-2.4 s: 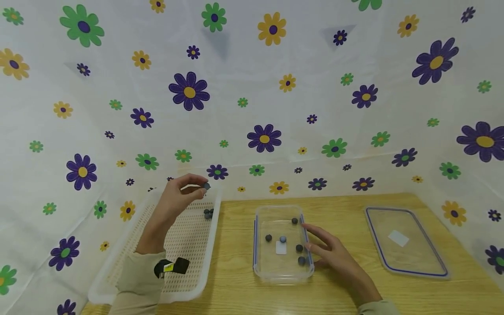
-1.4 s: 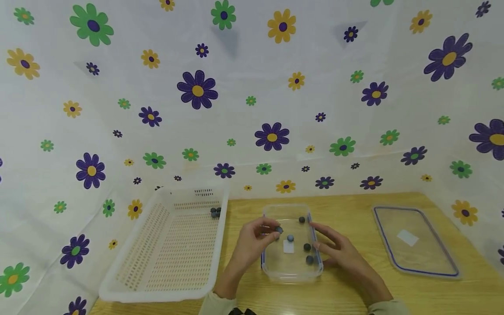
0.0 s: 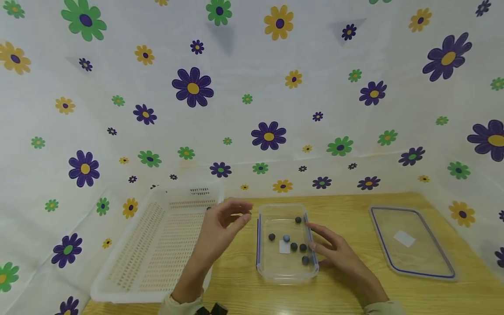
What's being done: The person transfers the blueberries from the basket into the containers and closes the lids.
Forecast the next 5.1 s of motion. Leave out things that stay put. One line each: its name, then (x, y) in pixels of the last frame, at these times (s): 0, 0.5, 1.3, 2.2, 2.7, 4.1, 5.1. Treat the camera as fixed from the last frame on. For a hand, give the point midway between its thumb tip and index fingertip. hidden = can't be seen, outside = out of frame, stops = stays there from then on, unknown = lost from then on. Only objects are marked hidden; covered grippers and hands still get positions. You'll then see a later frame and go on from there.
blueberry: (209, 215) (209, 215) (210, 213) (207, 199) (214, 191) (266, 220) (270, 264)
left hand: (250, 209) (210, 189) (212, 212) (211, 197) (218, 190) (273, 220) (279, 226)

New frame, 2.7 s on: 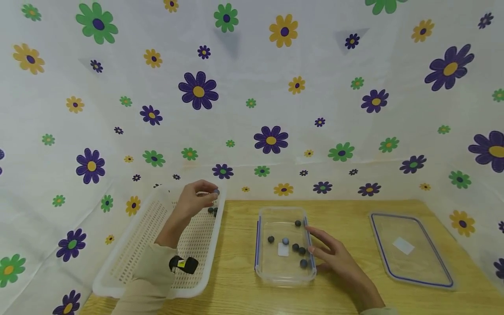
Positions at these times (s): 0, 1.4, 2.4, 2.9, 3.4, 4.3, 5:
blueberry: (216, 192) (271, 223) (265, 259) stops
left hand: (220, 191) (273, 222) (278, 229) (272, 217) (220, 194) (209, 199) (215, 210)

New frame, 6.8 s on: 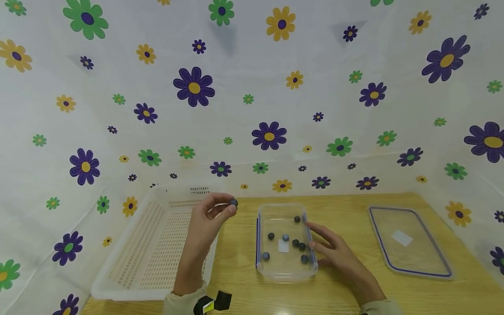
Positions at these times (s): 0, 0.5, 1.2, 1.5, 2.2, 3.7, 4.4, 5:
blueberry: (234, 203) (266, 213) (278, 232) (278, 233) (271, 267) stops
blueberry: (213, 214) (213, 214) (213, 214) (213, 214) (213, 214) (213, 214) (214, 214) (210, 187)
left hand: (237, 203) (267, 212) (279, 228) (280, 229) (276, 221) (215, 209) (217, 217) (214, 185)

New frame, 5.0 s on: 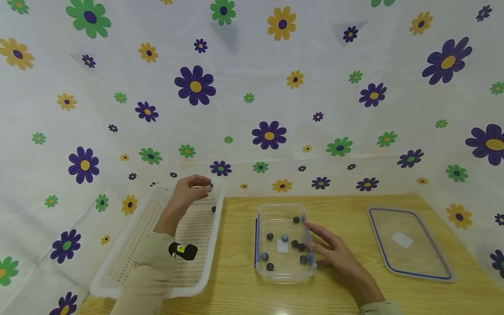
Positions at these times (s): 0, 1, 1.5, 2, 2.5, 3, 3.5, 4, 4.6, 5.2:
blueberry: (209, 186) (246, 204) (269, 222) (277, 231) (287, 243) stops
left hand: (213, 184) (249, 205) (270, 221) (278, 228) (279, 227) (265, 219) (218, 191) (212, 197) (219, 208) (213, 203)

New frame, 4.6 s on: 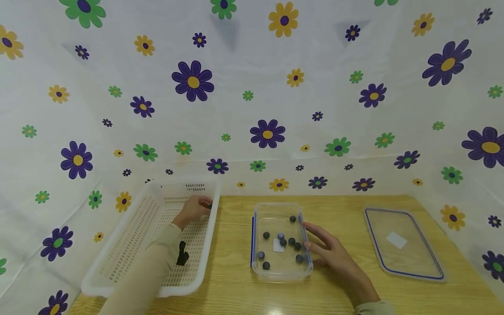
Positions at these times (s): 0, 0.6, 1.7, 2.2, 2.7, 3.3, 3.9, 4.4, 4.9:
blueberry: (210, 206) (205, 202) (221, 182) (258, 209) (276, 229) (276, 235) (271, 252) stops
left hand: (215, 207) (209, 201) (226, 182) (260, 207) (278, 227) (281, 232) (282, 227) (304, 231) (340, 231)
right hand: (303, 230) (303, 229) (303, 229) (304, 229) (303, 229) (303, 228) (303, 229) (331, 221) (375, 219)

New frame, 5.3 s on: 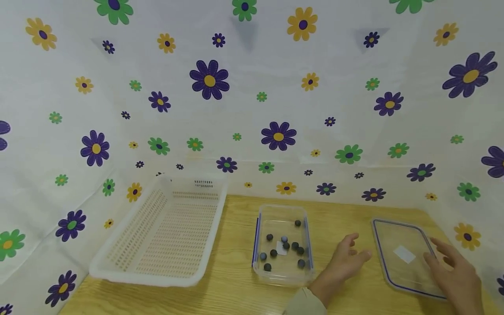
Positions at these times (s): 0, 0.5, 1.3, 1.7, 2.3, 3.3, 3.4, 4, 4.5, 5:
clear lid with blue seal: (409, 257) (407, 255) (396, 245) (374, 228) (339, 214) (304, 211) (303, 211) (299, 221) (292, 227) (286, 233)
right hand: (426, 241) (438, 259) (421, 247) (396, 232) (370, 216) (336, 214) (335, 213) (324, 216) (315, 221) (307, 228)

